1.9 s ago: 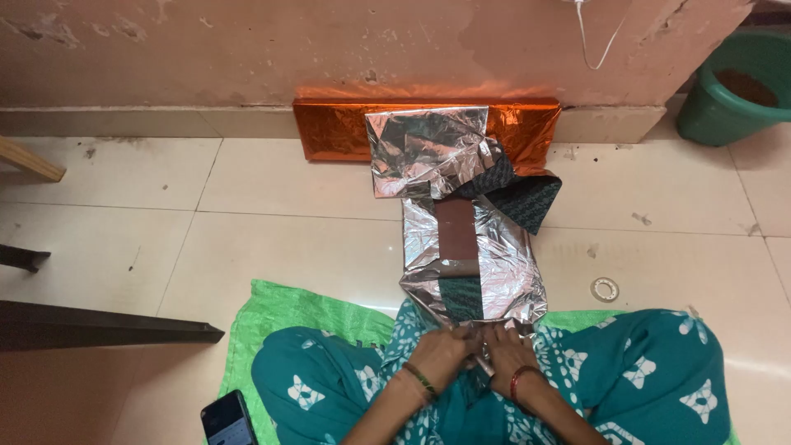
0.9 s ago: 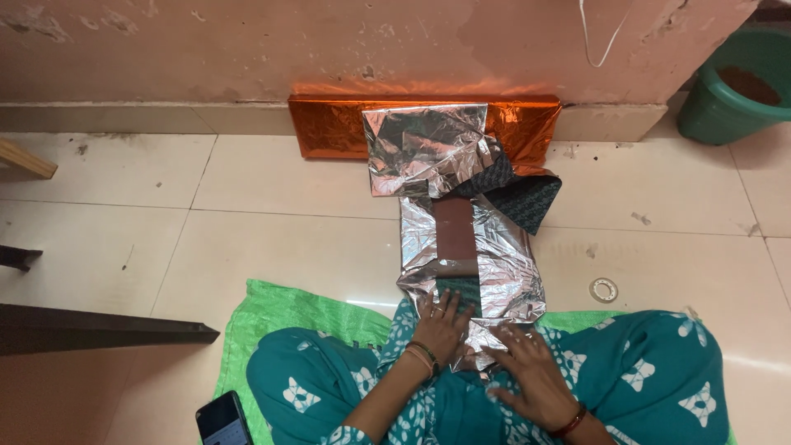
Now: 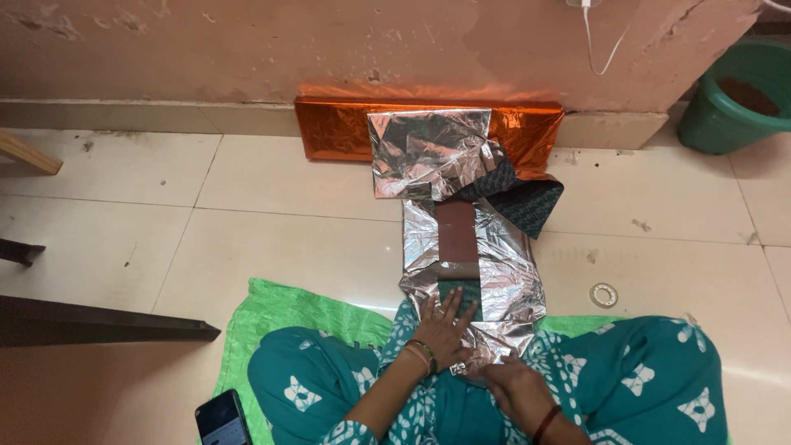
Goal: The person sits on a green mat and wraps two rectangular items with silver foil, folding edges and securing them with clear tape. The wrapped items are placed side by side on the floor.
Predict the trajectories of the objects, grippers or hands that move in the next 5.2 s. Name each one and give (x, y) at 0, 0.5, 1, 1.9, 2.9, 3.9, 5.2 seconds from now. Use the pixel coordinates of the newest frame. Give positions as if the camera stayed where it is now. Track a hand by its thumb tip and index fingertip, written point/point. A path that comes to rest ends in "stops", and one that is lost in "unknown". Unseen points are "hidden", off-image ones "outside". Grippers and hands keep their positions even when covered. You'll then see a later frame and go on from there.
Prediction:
silver foil wrapping sheet: (496, 279) (472, 264) (463, 228) (468, 236) (465, 254) (465, 257) (472, 253)
left hand: (473, 349)/(472, 297) (453, 298)/(442, 285) (422, 240)/(418, 246) (419, 256)/(416, 256) (422, 278)/(419, 278) (406, 310)/(405, 289) (460, 232)/(449, 230)
right hand: (490, 381)/(481, 373) (484, 239)/(495, 247) (469, 172)/(477, 178) (506, 265)/(529, 255) (506, 214)/(516, 215) (496, 242)/(502, 250) (491, 244)/(502, 248)

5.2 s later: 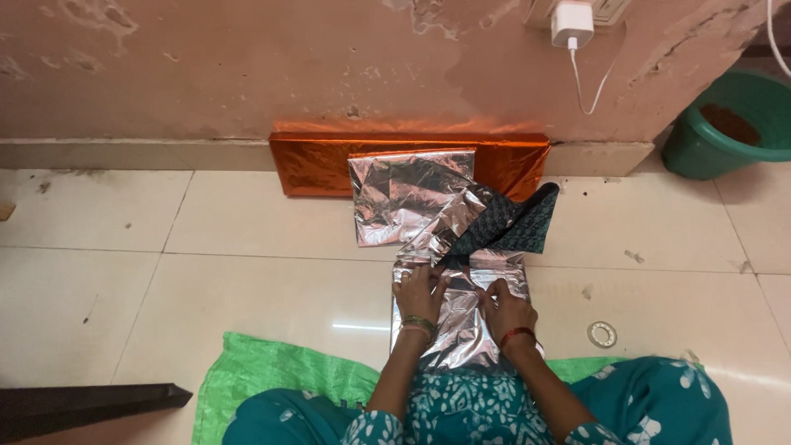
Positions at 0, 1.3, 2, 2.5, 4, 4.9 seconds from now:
left hand: (448, 282)/(436, 279) (442, 274)/(436, 276) (433, 285)/(440, 274) (454, 322)/(446, 277) (456, 280)/(449, 245) (460, 296)/(442, 257)
right hand: (481, 293)/(492, 296) (475, 293)/(487, 291) (476, 290)/(485, 286) (479, 316)/(473, 289) (467, 284)/(470, 248) (471, 278)/(482, 253)

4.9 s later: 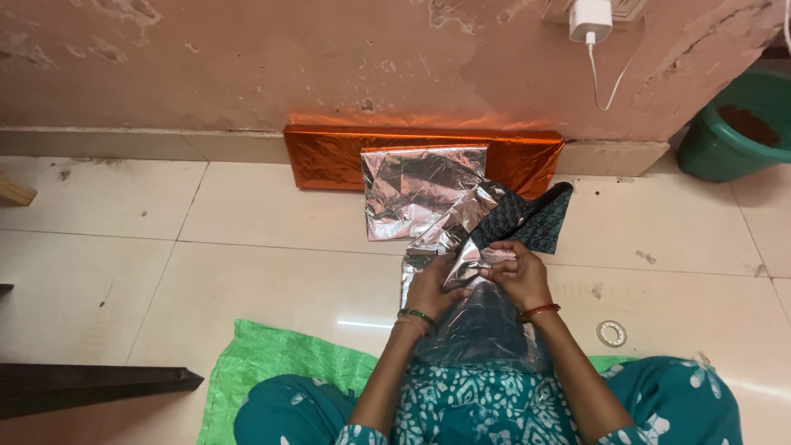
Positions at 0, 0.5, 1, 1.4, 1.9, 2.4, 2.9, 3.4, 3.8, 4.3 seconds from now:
left hand: (469, 290)/(452, 250) (444, 281)/(450, 250) (468, 316)/(466, 278) (455, 316)/(457, 292) (450, 296)/(438, 295) (442, 289)/(430, 266) (427, 281)/(433, 267) (444, 288)/(441, 283) (443, 288)/(433, 285) (439, 297)/(441, 274)
right hand: (481, 272)/(493, 247) (492, 283)/(500, 275) (490, 310)/(485, 293) (493, 310)/(487, 291) (488, 298)/(496, 297) (487, 295)/(497, 297) (484, 294)/(500, 300) (487, 287)/(498, 291) stops

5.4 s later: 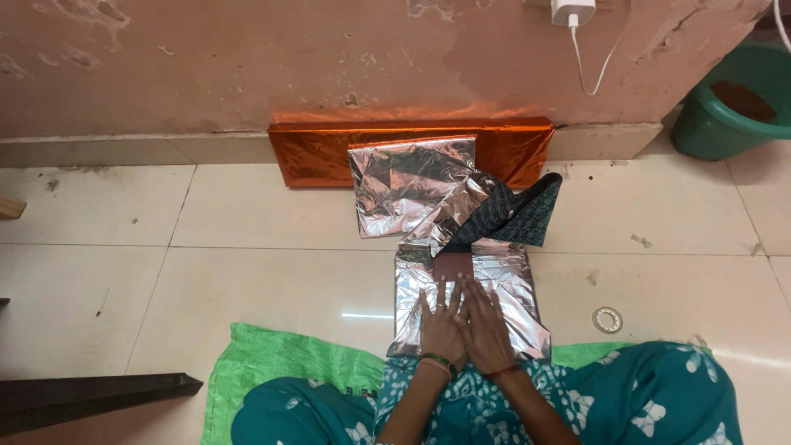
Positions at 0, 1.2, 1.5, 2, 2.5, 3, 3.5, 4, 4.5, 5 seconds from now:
silver foil wrapping sheet: (476, 287) (471, 307) (468, 306) (469, 306) (465, 302) (466, 300) (466, 301) (463, 302) (471, 299) (473, 299)
left hand: (476, 322)/(472, 285) (440, 317)/(425, 286) (435, 312)/(415, 289) (422, 305)/(416, 307) (423, 300)/(417, 300) (424, 290)/(429, 281) (439, 288)/(430, 288) (438, 290)/(433, 276) (497, 331)/(488, 292) (506, 342)/(485, 293)
right hand: (458, 313)/(466, 281) (540, 334)/(543, 341) (536, 320)/(543, 332) (537, 324)/(550, 317) (497, 311)/(500, 286) (501, 293)/(499, 269) (498, 288)/(507, 292) (495, 287)/(503, 286) (496, 289)/(507, 289) (519, 311)/(525, 289)

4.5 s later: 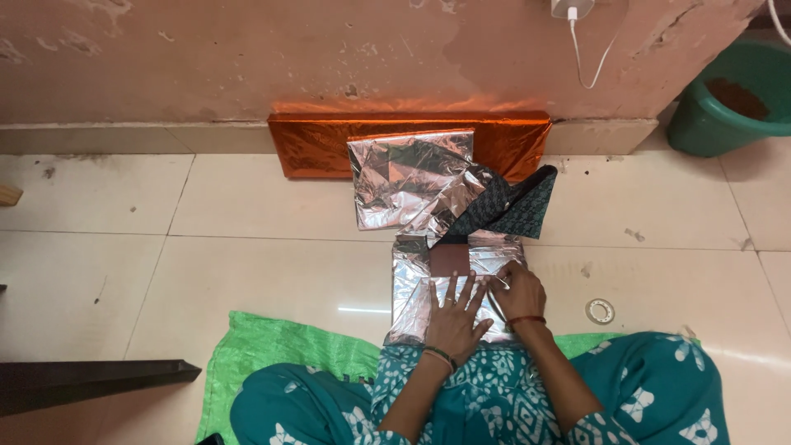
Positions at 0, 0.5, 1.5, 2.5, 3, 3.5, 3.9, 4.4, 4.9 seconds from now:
clear tape roll: (599, 311) (599, 311) hidden (488, 297) (475, 307) (473, 315) (480, 317) (479, 327) (479, 329)
left hand: (491, 320)/(483, 282) (500, 331)/(480, 283) (492, 323)/(464, 283) (477, 314)/(477, 287) (468, 302)/(458, 274) (472, 306)/(466, 276) (474, 319)/(467, 280) (480, 331)/(488, 318) (474, 331)/(490, 322)
right hand: (491, 280)/(502, 280) (514, 301)/(520, 279) (580, 318)/(586, 303) (492, 307)/(494, 287) (494, 300)/(485, 290) (481, 297)/(478, 300) (484, 294)/(482, 296) (501, 295)/(498, 293) (502, 300)/(496, 300)

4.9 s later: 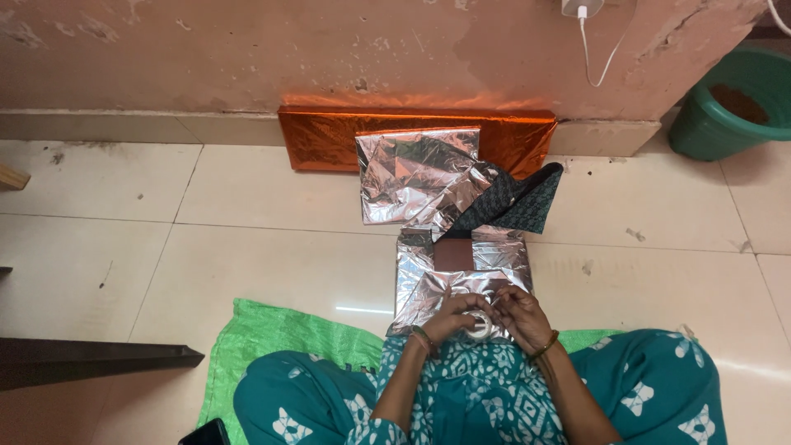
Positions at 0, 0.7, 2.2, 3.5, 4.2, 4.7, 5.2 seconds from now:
clear tape roll: (478, 324) (470, 307) hidden (465, 304) hidden hidden hidden
left hand: (475, 325)/(491, 316) (479, 300)/(479, 302) (481, 300)/(484, 307) (480, 310)/(475, 298) (464, 274)/(455, 274) (466, 270)/(461, 270) (458, 261)/(460, 259)
right hand: (503, 295)/(497, 295) (516, 285)/(488, 281) (484, 293)/(488, 293) (491, 275)/(494, 275) (471, 271)/(472, 277) (467, 273)/(468, 278) (464, 279)/(470, 280)

